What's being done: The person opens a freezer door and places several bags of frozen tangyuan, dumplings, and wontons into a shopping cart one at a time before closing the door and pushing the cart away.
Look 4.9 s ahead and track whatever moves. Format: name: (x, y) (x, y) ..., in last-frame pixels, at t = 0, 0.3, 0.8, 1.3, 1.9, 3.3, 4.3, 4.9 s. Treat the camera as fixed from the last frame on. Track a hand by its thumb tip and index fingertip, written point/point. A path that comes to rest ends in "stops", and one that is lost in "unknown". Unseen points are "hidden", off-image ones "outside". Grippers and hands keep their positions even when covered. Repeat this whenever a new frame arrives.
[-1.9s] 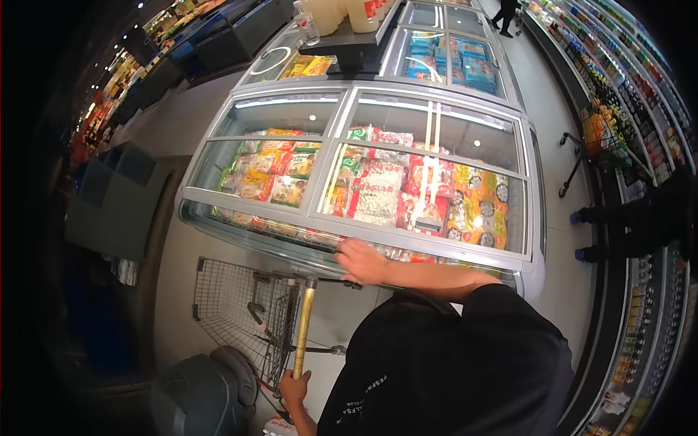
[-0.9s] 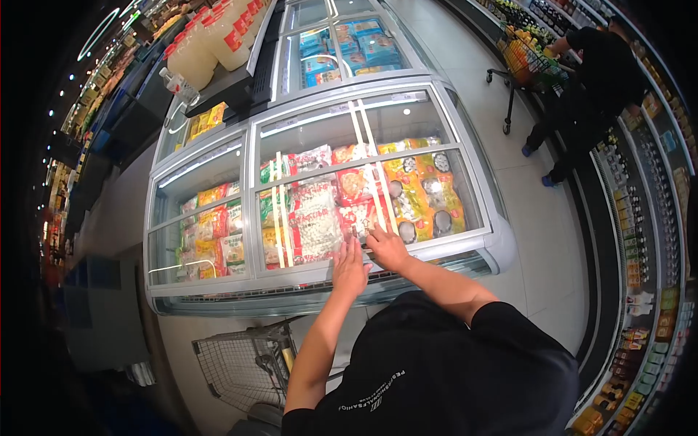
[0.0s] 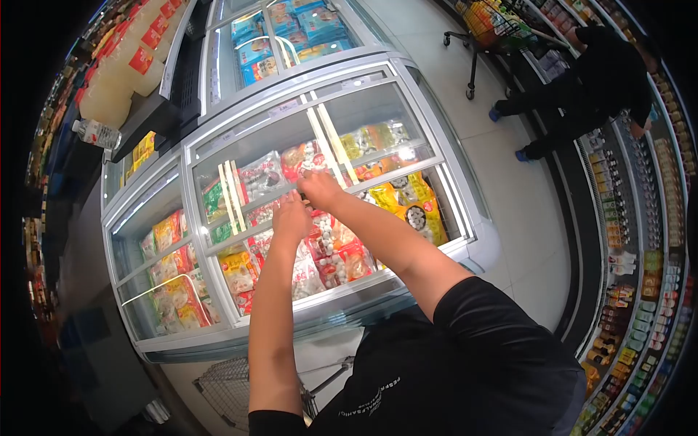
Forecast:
sliding glass freezer door: (311, 158) (309, 152) (305, 153) (310, 145) (293, 148) stops
yellow bag of tangyuan: (412, 187) (412, 187) (412, 187) (412, 187) (408, 183) (368, 335) (323, 404) outside
left hand: (307, 209)/(294, 192) (302, 196)/(291, 181) (298, 187)/(292, 177) (329, 231)/(309, 206) (352, 259)/(345, 248) (350, 356)/(339, 331) (338, 413)/(311, 398) outside
right hand: (308, 198)/(305, 187) (301, 181)/(300, 177) (298, 172)/(298, 167) (333, 185)/(332, 177) (420, 214)/(412, 208) (404, 306)/(371, 286) (346, 393)/(305, 375) outside

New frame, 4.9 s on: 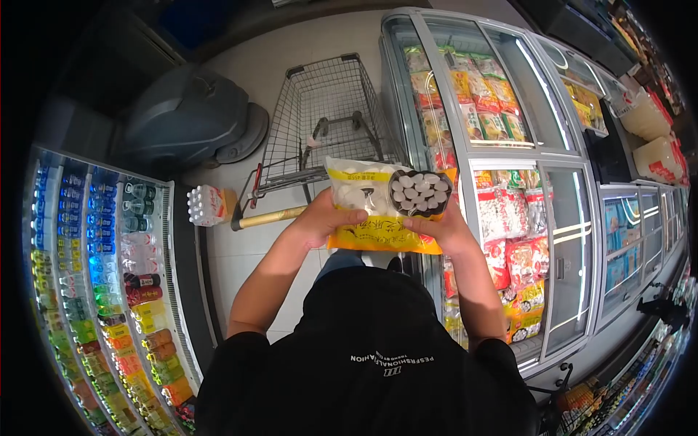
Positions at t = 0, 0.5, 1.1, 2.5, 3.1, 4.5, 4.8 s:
yellow bag of tangyuan: (390, 207) (332, 143) (335, 151) (341, 152) (335, 151) stops
left hand: (365, 216)/(369, 189) (299, 126)/(309, 121) (320, 129)/(325, 129) (341, 140)/(341, 136) (461, 227)/(469, 216) (502, 256)/(507, 250) (501, 256)/(505, 250)
right hand: (404, 224)/(409, 184) (330, 127)/(347, 114) (328, 154)/(341, 132) (329, 159)/(341, 150) (504, 279)/(509, 279) (529, 275)/(527, 275) (528, 272)/(527, 270)

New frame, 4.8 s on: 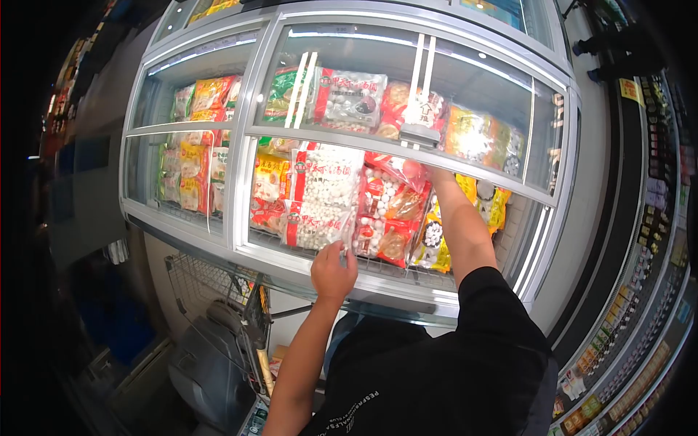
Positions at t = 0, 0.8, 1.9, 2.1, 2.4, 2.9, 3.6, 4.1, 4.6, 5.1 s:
red bag of tangyuan: (412, 113) (411, 252) (297, 386) (282, 397) (270, 398) (241, 396) (225, 388) (201, 341) (207, 302) (222, 288)
left hand: (348, 252)/(342, 244) (348, 251)/(338, 232) (291, 399)/(279, 377) (276, 410)/(269, 386) (278, 413)/(265, 391) (253, 412)/(239, 391) (236, 403)/(225, 386) (207, 352)/(203, 338) (210, 307)/(208, 299) (225, 294)/(222, 290)
right hand: (424, 144)/(422, 141) (446, 251)/(433, 231) (308, 386)/(287, 359) (286, 400)/(264, 373) (263, 398)/(244, 378) (225, 400)/(218, 378) (205, 381)/(204, 370) (198, 343)/(195, 323) (236, 365)/(224, 348) (235, 360)/(233, 350)

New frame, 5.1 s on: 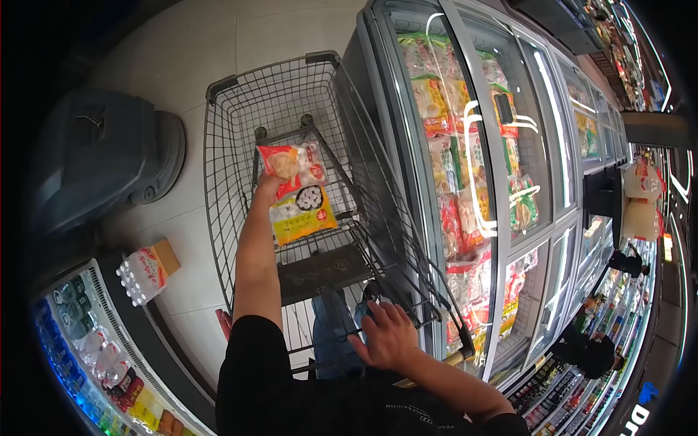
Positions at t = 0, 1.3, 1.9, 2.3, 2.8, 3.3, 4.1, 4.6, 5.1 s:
gray-white bag of black sesame tangyuan: hidden (541, 264) (541, 264) (542, 259) (538, 256) (534, 306) (544, 382) (530, 395) (532, 396)
left hand: (287, 177)/(282, 163) (513, 347)/(527, 335) (514, 305)/(514, 300) (515, 304)/(516, 300) (515, 304)/(517, 302) (513, 305)/(513, 301) (523, 382)/(523, 365) (508, 397)/(508, 376) (503, 394)/(505, 375)
right hand: (354, 337)/(369, 324) (514, 329)/(517, 326) (518, 276)/(519, 278) (534, 263)/(534, 272) (529, 259)/(526, 264) (524, 306)/(523, 301) (537, 383)/(536, 359) (525, 382)/(524, 358) (526, 386)/(529, 360)

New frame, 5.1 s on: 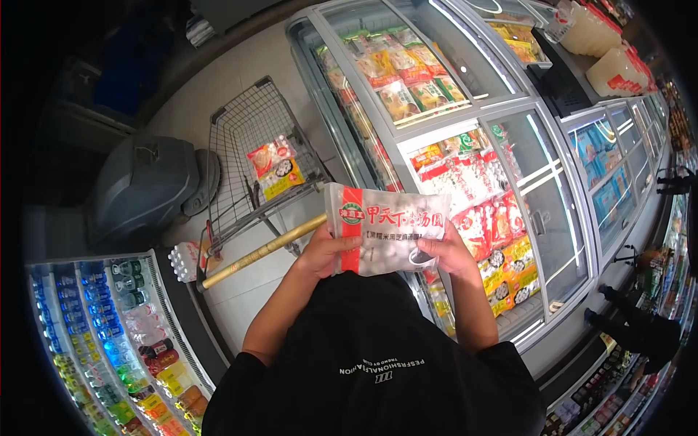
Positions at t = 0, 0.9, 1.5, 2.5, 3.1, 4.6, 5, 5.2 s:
gray-white bag of black sesame tangyuan: (387, 230) (279, 200) (245, 141) (270, 135) stops
left hand: (360, 239)/(366, 218) (256, 213)/(265, 195) (240, 142)/(241, 137) (254, 151)/(247, 148) (290, 146)/(292, 137) (437, 181)/(432, 179) stops
right hand: (418, 244)/(414, 207) (304, 199)/(308, 179) (270, 214)/(284, 206) (278, 211)/(285, 205) (266, 224)/(277, 222) (465, 193)/(469, 206) (464, 194)/(469, 206) (464, 189)/(467, 197)

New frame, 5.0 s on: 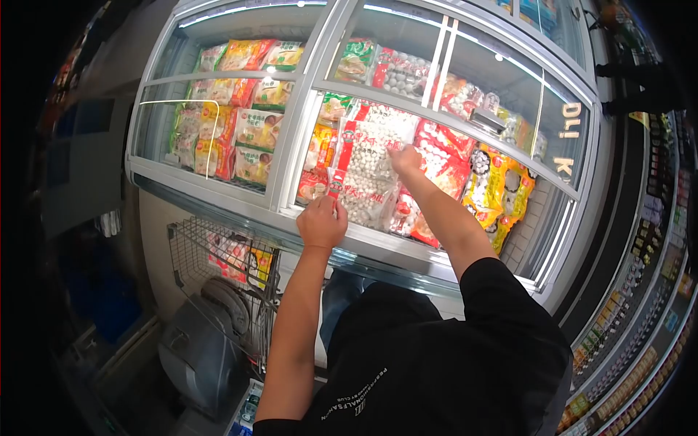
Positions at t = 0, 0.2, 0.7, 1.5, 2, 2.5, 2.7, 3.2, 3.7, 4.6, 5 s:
clear bag of mini white tangyuan: (371, 146) (372, 143) (392, 171) (332, 290) (286, 319) (251, 351) (246, 352) (206, 313) (199, 260) (208, 249) (208, 249)
left hand: (336, 202)/(334, 204) (337, 204)/(332, 207) (337, 210)/(334, 199) (305, 317)/(299, 289) (277, 342)/(271, 326) (253, 371)/(246, 359) (247, 371)/(241, 358) (205, 326)/(204, 321) (195, 267)/(193, 266) (213, 263)/(206, 261) (243, 314)/(237, 305)
right hand: (388, 149)/(405, 152) (381, 149)/(393, 150) (414, 173)/(415, 161) (366, 280)/(344, 246) (294, 311)/(277, 287) (244, 344)/(234, 333) (237, 348)/(226, 337) (261, 352)/(245, 337) (267, 349)/(262, 343) (265, 349)/(265, 347) (272, 356)/(276, 352)

